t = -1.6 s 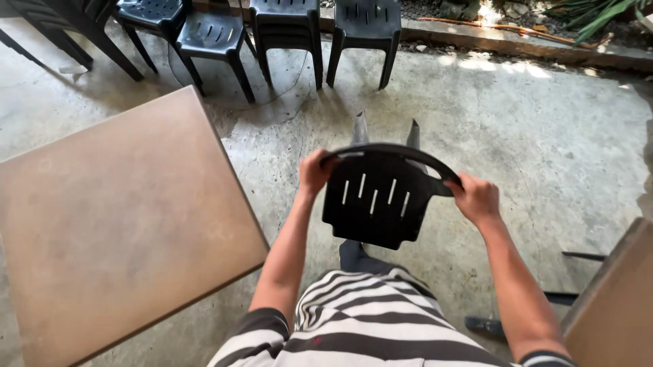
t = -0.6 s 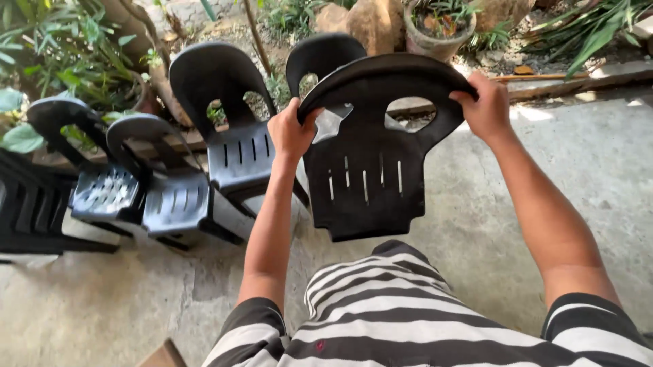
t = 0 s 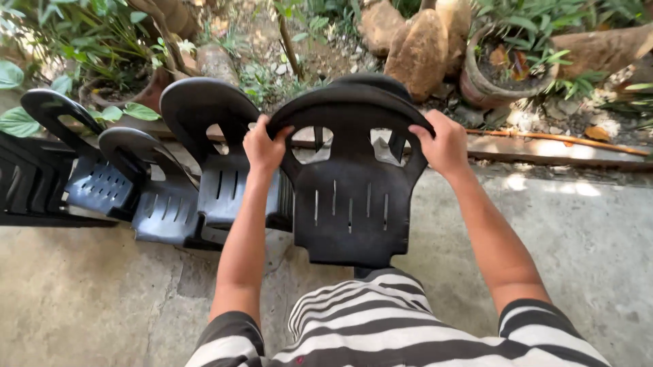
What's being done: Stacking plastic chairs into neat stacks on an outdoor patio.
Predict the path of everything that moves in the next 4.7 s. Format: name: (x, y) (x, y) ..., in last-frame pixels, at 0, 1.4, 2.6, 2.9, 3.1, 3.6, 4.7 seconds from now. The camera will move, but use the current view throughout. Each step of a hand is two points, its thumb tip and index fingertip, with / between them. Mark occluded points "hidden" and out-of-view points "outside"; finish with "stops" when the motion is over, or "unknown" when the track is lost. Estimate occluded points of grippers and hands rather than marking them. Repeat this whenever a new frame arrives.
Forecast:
black plastic chair with five staggered seat slots: (352, 178) (357, 147) (363, 174) (363, 174) (363, 174) (363, 174) hidden
left hand: (293, 128)/(271, 124) (311, 140)/(294, 128) (400, 352)/(425, 326) outside outside outside outside
right hand: (407, 125)/(424, 130) (394, 118)/(410, 95) (430, 364)/(474, 366) outside outside outside outside

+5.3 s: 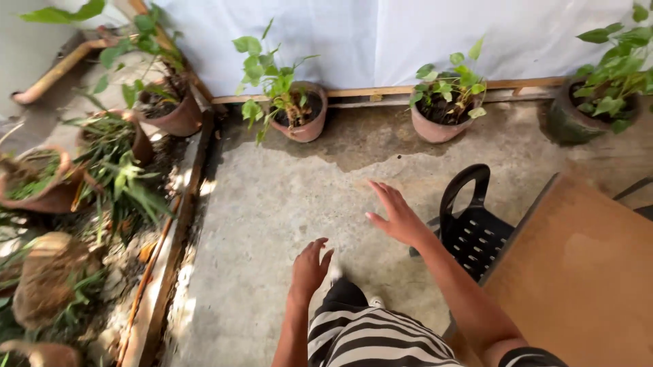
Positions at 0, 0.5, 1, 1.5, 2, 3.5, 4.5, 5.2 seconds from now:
small black plastic chair with perforated seat: (471, 224) (471, 224) (483, 220) (484, 218) (501, 207) (327, 350) outside hidden
left hand: (333, 254)/(329, 242) (350, 137)/(352, 134) (442, 121)/(448, 119) (486, 129)/(491, 133) (493, 171)/(495, 187) outside unknown
right hand: (371, 216)/(370, 183) (435, 182)/(450, 170) (437, 214)/(454, 211) (433, 208)/(454, 212) (454, 188)/(466, 212) (327, 263)/(328, 263) outside unknown

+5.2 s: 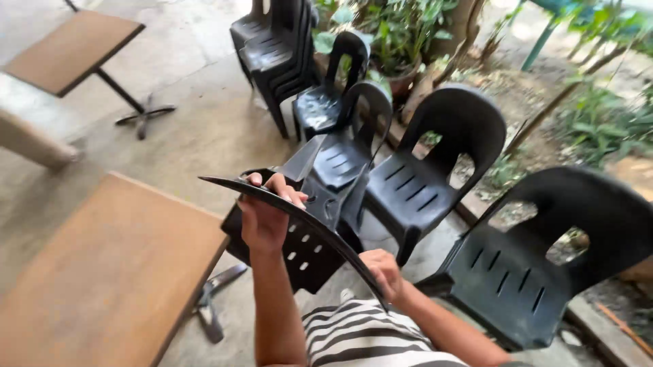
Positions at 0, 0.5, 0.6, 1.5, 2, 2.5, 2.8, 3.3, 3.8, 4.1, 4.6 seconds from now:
small black plastic chair with perforated seat: (301, 229) (274, 129) (265, 124) (267, 71) (265, 67) (282, 60) (291, 74) (318, 70) (334, 77) (346, 59) (341, 97)
left hand: (238, 202)/(257, 176) (207, 48)/(227, 46) (202, 34)/(221, 33) outside outside outside outside outside outside outside (350, 12)/(351, 28)
right hand: (377, 264)/(369, 274) (290, 106)/(292, 123) (277, 87)/(279, 104) (218, 4)/(220, 22) outside/(212, 12) outside/(251, 13) (263, 8)/(267, 16) outside/(305, 5) (351, 2)/(345, 8) outside (362, 36)/(364, 43)

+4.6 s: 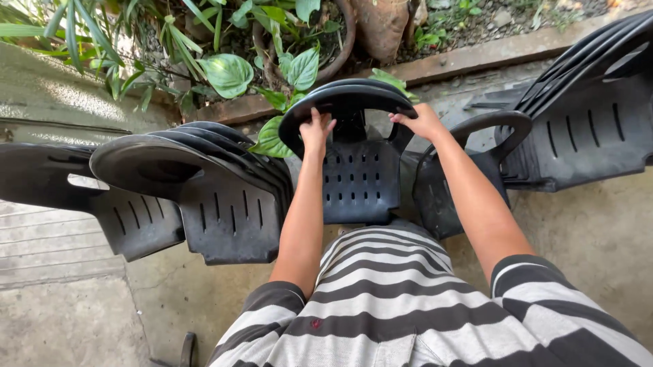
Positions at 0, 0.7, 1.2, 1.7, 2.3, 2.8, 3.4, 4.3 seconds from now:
left hand: (316, 105)/(320, 110) (316, 173)/(299, 158) (371, 225)/(372, 198) (445, 321)/(458, 319) outside (627, 335)/(631, 332) outside outside
right hand: (388, 113)/(394, 114) (384, 156)/(399, 126) (414, 228)/(441, 211) (479, 353)/(503, 361) outside (603, 365)/(602, 356) outside outside

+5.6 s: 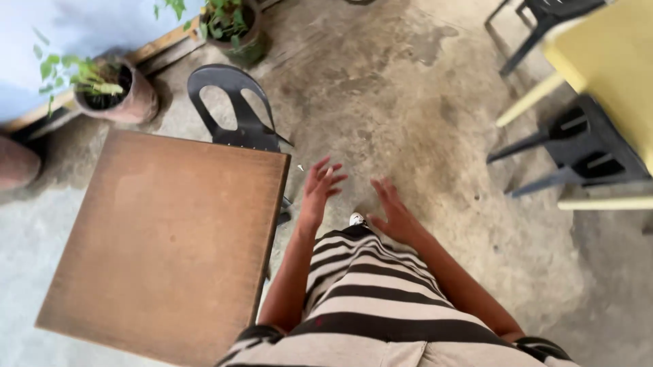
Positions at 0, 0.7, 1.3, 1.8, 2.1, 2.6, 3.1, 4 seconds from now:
dark gray plastic chair with four seat slots: (240, 117) (240, 117) (228, 117) (234, 127) (238, 132) (277, 98) (307, 102) (385, 208)
left hand: (327, 170)/(325, 156) (262, 36)/(243, 33) (239, 67)/(223, 82) (237, 73)/(231, 93) (248, 84)/(247, 99) (290, 64)/(293, 69) (338, 71)/(334, 80) (389, 159)/(388, 171)
right hand: (371, 216)/(374, 178) (316, 50)/(299, 18) (242, 23)/(210, 16) (202, 4)/(192, 18) (216, 4)/(212, 25) (252, 35)/(252, 61) (312, 81)/(306, 71) (330, 233)/(311, 256)

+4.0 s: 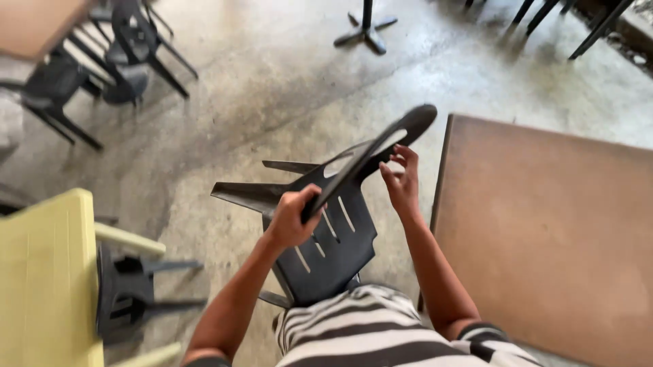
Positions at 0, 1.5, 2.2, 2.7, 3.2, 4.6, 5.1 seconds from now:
dark gray plastic chair with four seat slots: (326, 209) outside outside outside outside outside outside
left hand: (320, 225)/(325, 205) outside outside outside outside outside outside
right hand: (380, 171)/(398, 152) outside outside outside outside outside outside

